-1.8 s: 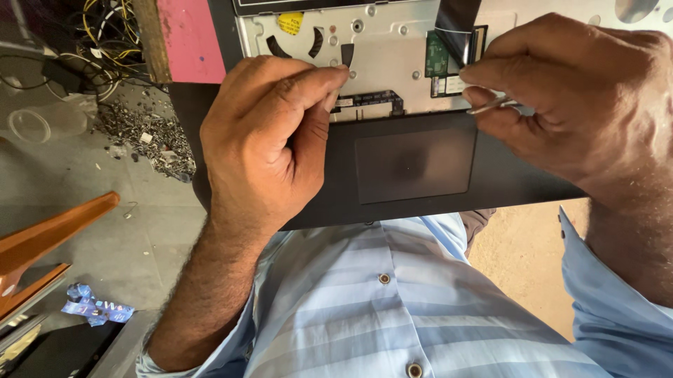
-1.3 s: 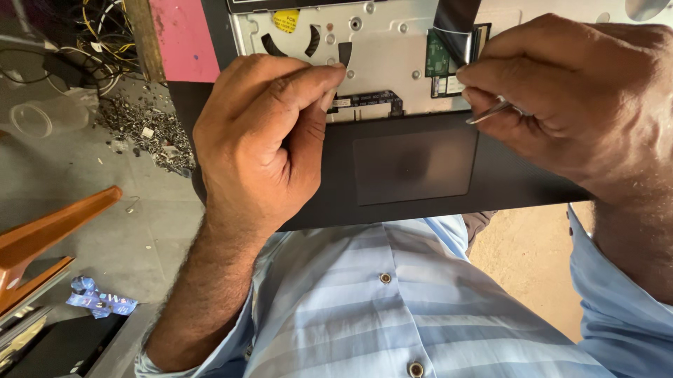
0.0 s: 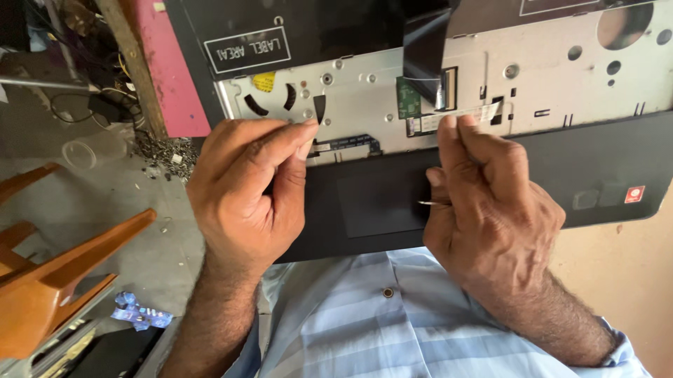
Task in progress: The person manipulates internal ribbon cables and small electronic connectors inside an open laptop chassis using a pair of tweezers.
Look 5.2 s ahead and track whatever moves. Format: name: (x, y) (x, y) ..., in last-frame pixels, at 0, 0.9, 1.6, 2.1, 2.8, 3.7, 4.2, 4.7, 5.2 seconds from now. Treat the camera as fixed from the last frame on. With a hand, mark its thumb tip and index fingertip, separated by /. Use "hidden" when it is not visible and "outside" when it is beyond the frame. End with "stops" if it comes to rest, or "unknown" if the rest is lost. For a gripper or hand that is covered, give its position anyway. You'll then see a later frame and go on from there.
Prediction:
metal tweezers: (437, 204) (429, 195) (431, 201) (521, 172) (494, 134) (470, 151) (492, 154) (467, 162) (481, 154)
left hand: (303, 137)/(307, 125) (343, 182)/(390, 136) (381, 171)/(409, 124) (290, 221)/(298, 214) (255, 223)/(241, 216) (256, 215)/(247, 208) stops
right hand: (447, 170)/(447, 121) (457, 180)/(434, 122) (457, 173)/(437, 123) (471, 152)/(515, 81) (447, 136)/(460, 48) (435, 131)/(431, 71) (445, 134)/(451, 80) (435, 116)/(418, 78) (432, 134)/(437, 75)

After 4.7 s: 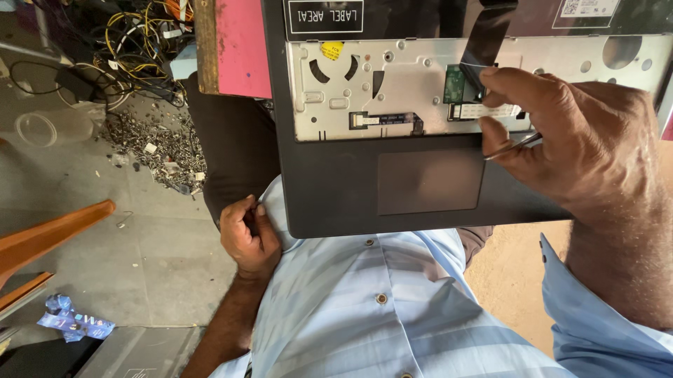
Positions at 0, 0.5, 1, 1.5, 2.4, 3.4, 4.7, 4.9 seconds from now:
metal tweezers: (523, 142) (529, 138) (525, 132) (520, 138) (525, 141) (563, 175) (471, 181) (465, 173)
white ribbon cable: (489, 110) (489, 110) (489, 110) (489, 110) (489, 110) (489, 110) (487, 96) (486, 97)
left hand: (257, 205)/(251, 198) (257, 205)/(251, 197) (240, 224)/(249, 206) (423, 117)/(455, 110) (424, 106)/(461, 92) (378, 152)/(410, 119) (381, 143)/(407, 108) (383, 143)/(408, 106)
right hand: (486, 104)/(497, 60) (477, 122)/(505, 62) (492, 110)/(512, 62) (501, 117)/(524, 57) (495, 117)/(527, 56) (508, 125)/(534, 101) (486, 151)/(503, 91) (481, 153)/(497, 93)

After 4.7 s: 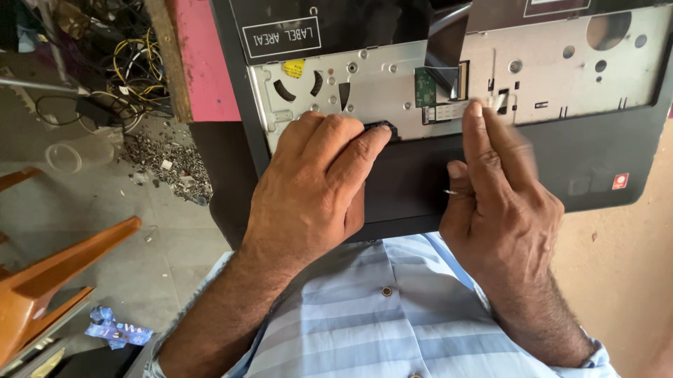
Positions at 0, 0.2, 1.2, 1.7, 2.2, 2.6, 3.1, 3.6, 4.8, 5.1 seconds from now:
metal tweezers: (452, 192) (447, 184) (531, 214) (530, 190) (523, 194) (450, 172) (439, 172) (542, 230) (477, 170) (477, 169)
right hand: (466, 161)/(473, 106) (463, 163)/(469, 107) (604, 188)/(514, 157) (486, 159)/(485, 155) (528, 177)/(519, 138) (475, 158)/(460, 109) (461, 157)/(442, 114) (584, 238)/(530, 161) (450, 135)/(456, 143) (452, 135)/(456, 144)

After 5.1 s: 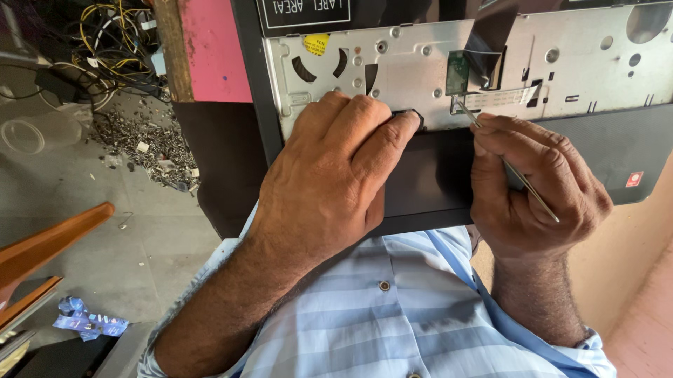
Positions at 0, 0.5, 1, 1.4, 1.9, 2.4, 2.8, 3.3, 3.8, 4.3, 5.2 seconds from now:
metal tweezers: (510, 164) (510, 163) (512, 160) (513, 165) (514, 159) (611, 196) (496, 168) (466, 170) (552, 209) (502, 181) (510, 183)
small blue plastic tab: hidden hidden hidden hidden hidden hidden hidden hidden (400, 139) (442, 186) (448, 198)
left hand: (386, 150)/(409, 113) (385, 149)/(409, 114) (388, 145)/(410, 111) (389, 146)/(411, 110) (386, 146)/(411, 110) (381, 153)/(409, 114) (382, 153)/(407, 112) (383, 149)/(407, 108) (389, 140)/(396, 85) (434, 202)/(423, 104) (444, 216)/(438, 195)
right hand: (484, 126)/(490, 137) (484, 124)/(493, 133) (486, 130)/(490, 136) (484, 123)/(489, 137) (491, 123)/(494, 132) (537, 146)/(545, 141) (497, 143)/(507, 107) (451, 147)/(471, 105) (492, 155)/(526, 122) (450, 179)/(454, 168) (463, 194)/(458, 191)

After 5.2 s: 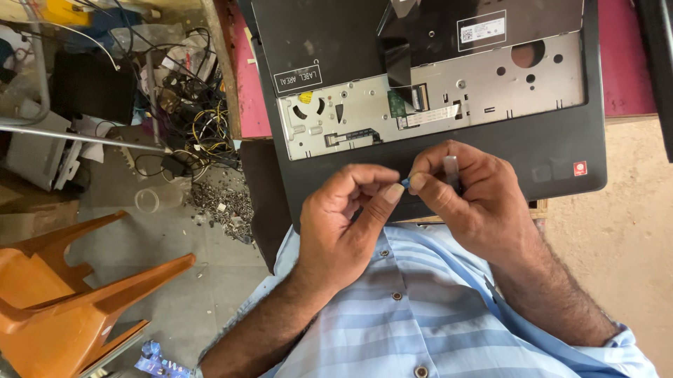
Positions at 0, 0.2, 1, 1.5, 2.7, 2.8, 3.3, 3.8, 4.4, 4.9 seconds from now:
metal tweezers: (451, 171) (447, 184) (449, 190) (447, 188) (458, 202) (461, 195) (456, 131) (443, 127) stops
small blue plastic tab: (405, 183) (406, 187) (411, 198) (404, 199) (409, 182) (414, 176) (424, 129) (411, 127) stops
left hand: (396, 190)/(394, 179) (399, 191)/(396, 190) (406, 198)/(405, 202) (399, 196)/(398, 202) (380, 187)/(392, 185) (360, 187)/(370, 176) (283, 255)/(255, 252) (309, 264)/(285, 242) stops
right hand: (418, 182)/(418, 182) (416, 186)/(418, 186) (413, 195)/(420, 195) (407, 198)/(412, 191) (415, 186)/(421, 176) (421, 180)/(426, 170) (432, 134)/(433, 118) (421, 132)/(421, 118) stops

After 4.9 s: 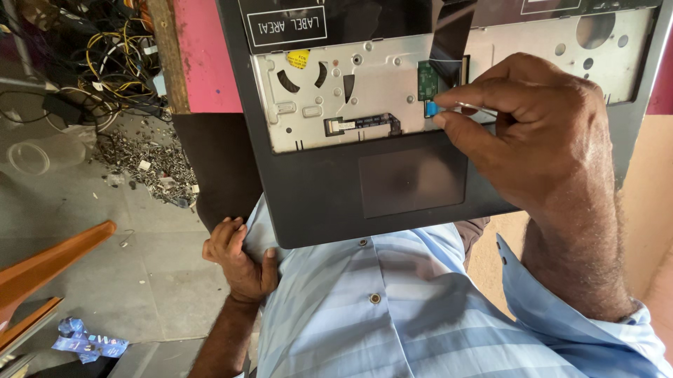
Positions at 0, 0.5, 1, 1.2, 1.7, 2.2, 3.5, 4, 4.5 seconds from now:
metal tweezers: (478, 108) (475, 110) (473, 111) (473, 111) (480, 112) (469, 135) (577, 127) (518, 125) (524, 125)
right hand: (448, 116)/(451, 93) (450, 112)/(449, 93) (446, 114)/(446, 95) (447, 113)/(446, 94) (453, 113)/(451, 95) (454, 121)/(441, 99) (604, 125)/(541, 125) (495, 109)/(503, 110) (498, 110)/(510, 109)

